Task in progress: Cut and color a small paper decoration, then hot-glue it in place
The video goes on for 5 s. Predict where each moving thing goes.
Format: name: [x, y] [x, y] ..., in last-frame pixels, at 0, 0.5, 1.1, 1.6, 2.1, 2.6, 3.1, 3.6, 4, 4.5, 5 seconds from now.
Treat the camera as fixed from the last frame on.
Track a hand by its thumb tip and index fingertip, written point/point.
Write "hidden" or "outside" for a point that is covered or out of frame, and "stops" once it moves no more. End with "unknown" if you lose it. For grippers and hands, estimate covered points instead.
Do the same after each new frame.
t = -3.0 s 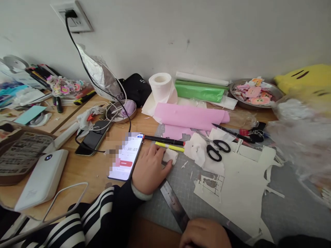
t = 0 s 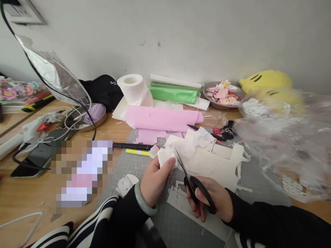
black-handled scissors: [190, 180] [190, 179] [189, 180] [192, 173] [197, 169] [196, 170] [196, 178] [192, 183] [192, 187] stops
small folded white tissue: [167, 157] [168, 159] [167, 159] [166, 158] [172, 163] [170, 165] [168, 162] [169, 172] [169, 172] [168, 173] [170, 167]
left hand: [178, 158]/[170, 168] [182, 160]/[174, 170] [179, 159]/[171, 170] [175, 157]/[168, 171] [181, 160]/[174, 178] [181, 162]/[177, 166] [175, 155]/[175, 173] [177, 167]/[169, 182] [176, 169]/[170, 180] [176, 171]/[171, 177] [182, 164]/[177, 171]
right hand: [192, 187]/[189, 196] [185, 194]/[189, 197] [180, 198]/[193, 197] [183, 182]/[195, 192] [193, 173]/[193, 184] [199, 168]/[194, 188] [199, 184]/[197, 197] [188, 195]/[197, 201] [188, 206]/[199, 203] [190, 206]/[204, 202] [189, 204]/[194, 198]

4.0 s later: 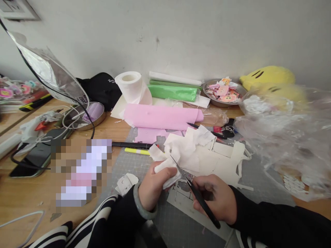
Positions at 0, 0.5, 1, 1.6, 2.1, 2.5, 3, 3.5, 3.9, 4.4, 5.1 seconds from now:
black-handled scissors: [192, 186] [191, 187] [191, 185] [194, 193] [192, 188] [192, 188] [193, 187] [196, 185] [204, 176] [194, 187] [194, 182]
small folded white tissue: [168, 172] [168, 172] [169, 166] [174, 175] [173, 173] [174, 173] [175, 173] [175, 173] [173, 169] [170, 160] [172, 163]
left hand: [175, 169]/[169, 180] [175, 171]/[171, 177] [181, 164]/[176, 170] [187, 174]/[185, 182] [187, 170]/[182, 179] [188, 172]/[183, 182] [189, 171]/[185, 183] [190, 171]/[183, 181] [186, 166]/[179, 180] [178, 156]/[173, 181] [185, 163]/[177, 178]
right hand: [188, 205]/[200, 202] [190, 206]/[204, 201] [189, 204]/[194, 198] [188, 213]/[188, 197] [188, 202]/[196, 195] [186, 200]/[195, 193] [187, 197]/[192, 193] [186, 192]/[194, 194] [194, 184]/[188, 186] [194, 213]/[174, 203] [193, 202]/[178, 195]

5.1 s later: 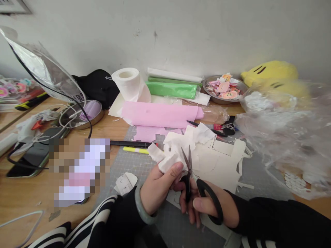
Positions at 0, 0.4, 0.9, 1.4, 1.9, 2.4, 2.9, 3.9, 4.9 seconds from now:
black-handled scissors: [193, 181] [205, 170] [211, 168] [207, 171] [207, 170] [207, 171] [209, 171] [209, 169] [209, 168]
small folded white tissue: [171, 163] [183, 172] [190, 171] [189, 171] [188, 176] [188, 174] [189, 175] stops
left hand: [184, 163]/[177, 177] [193, 175]/[179, 173] [189, 167]/[180, 173] [192, 173]/[183, 175] [187, 167]/[180, 179] [194, 176]/[192, 186] [192, 174]/[188, 191] [140, 150]/[128, 157] [171, 163]/[161, 176]
right hand: [193, 203]/[178, 194] [187, 188]/[188, 177] [192, 177]/[195, 169] [190, 182]/[191, 169] [189, 184]/[191, 172] [186, 183]/[195, 178] [189, 181]/[197, 180] [192, 179]/[206, 188] [190, 181]/[206, 188]

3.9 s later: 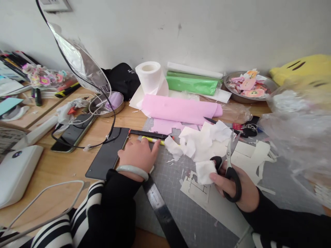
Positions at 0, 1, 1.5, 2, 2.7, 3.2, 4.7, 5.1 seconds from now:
black-handled scissors: [228, 167] [228, 166] [222, 173] [240, 153] [235, 159] [234, 161] [218, 167] [220, 168]
small folded white tissue: [206, 172] [205, 172] [204, 179] [219, 158] [213, 155] [212, 157] [199, 140] [202, 142]
left hand: [157, 141]/[146, 147] [189, 156]/[177, 167] [213, 183]/[203, 187] [230, 148]/[221, 168] [231, 154]/[218, 162] [230, 156]/[220, 176] [213, 137]/[208, 152] [220, 140]/[205, 156]
right hand: [208, 174]/[223, 185] [206, 176]/[222, 185] [205, 187]/[213, 185] [222, 156]/[230, 179] [216, 162]/[218, 174] [218, 165]/[222, 178] [230, 180]/[191, 173] [227, 172]/[195, 178]

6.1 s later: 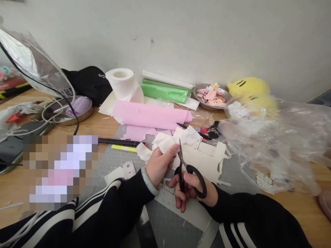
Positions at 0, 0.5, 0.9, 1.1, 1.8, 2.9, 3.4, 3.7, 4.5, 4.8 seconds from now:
black-handled scissors: [185, 169] [184, 170] [187, 171] [187, 171] [187, 170] [189, 175] [190, 177] [189, 176] [190, 175] [189, 173]
small folded white tissue: [168, 145] [167, 145] [169, 147] [170, 148] [168, 146] [173, 152] [175, 154] stops
left hand: [181, 143]/[168, 158] [181, 144]/[168, 157] [182, 146]/[169, 158] [183, 147]/[170, 159] [178, 142]/[167, 156] [184, 151]/[182, 156] [187, 152]/[182, 160] [187, 153]/[181, 162] [189, 157]/[186, 163] [186, 152]/[182, 163]
right hand: [182, 172]/[171, 187] [175, 178]/[181, 190] [180, 174]/[183, 189] [178, 174]/[181, 187] [176, 175]/[186, 189] [177, 179]/[186, 192] [180, 179]/[184, 192] [177, 182]/[185, 195] [179, 178]/[185, 191] [179, 176]/[188, 191]

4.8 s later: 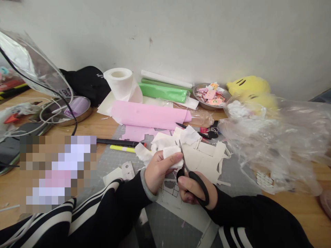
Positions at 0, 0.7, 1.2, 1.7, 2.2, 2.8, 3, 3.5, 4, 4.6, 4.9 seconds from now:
small folded white tissue: [173, 156] [173, 157] [172, 155] [173, 154] [169, 146] [170, 147] [170, 147] [174, 154] [176, 157] [177, 159] [176, 156]
left hand: [184, 153]/[181, 164] [184, 153]/[176, 165] [180, 148]/[171, 169] [181, 148]/[175, 161] [179, 144]/[172, 150] [180, 147]/[171, 162] [180, 146]/[172, 161] [184, 154]/[173, 168] [188, 159]/[175, 172] [188, 162]/[178, 176] [186, 156]/[176, 170]
right hand: [177, 177]/[187, 191] [180, 175]/[186, 190] [178, 176]/[188, 191] [178, 175]/[197, 188] [183, 172]/[193, 189] [181, 175]/[190, 190] [176, 174]/[191, 190] [183, 179]/[188, 194] [186, 181]/[184, 194] [185, 181]/[184, 192] [181, 177]/[185, 189]

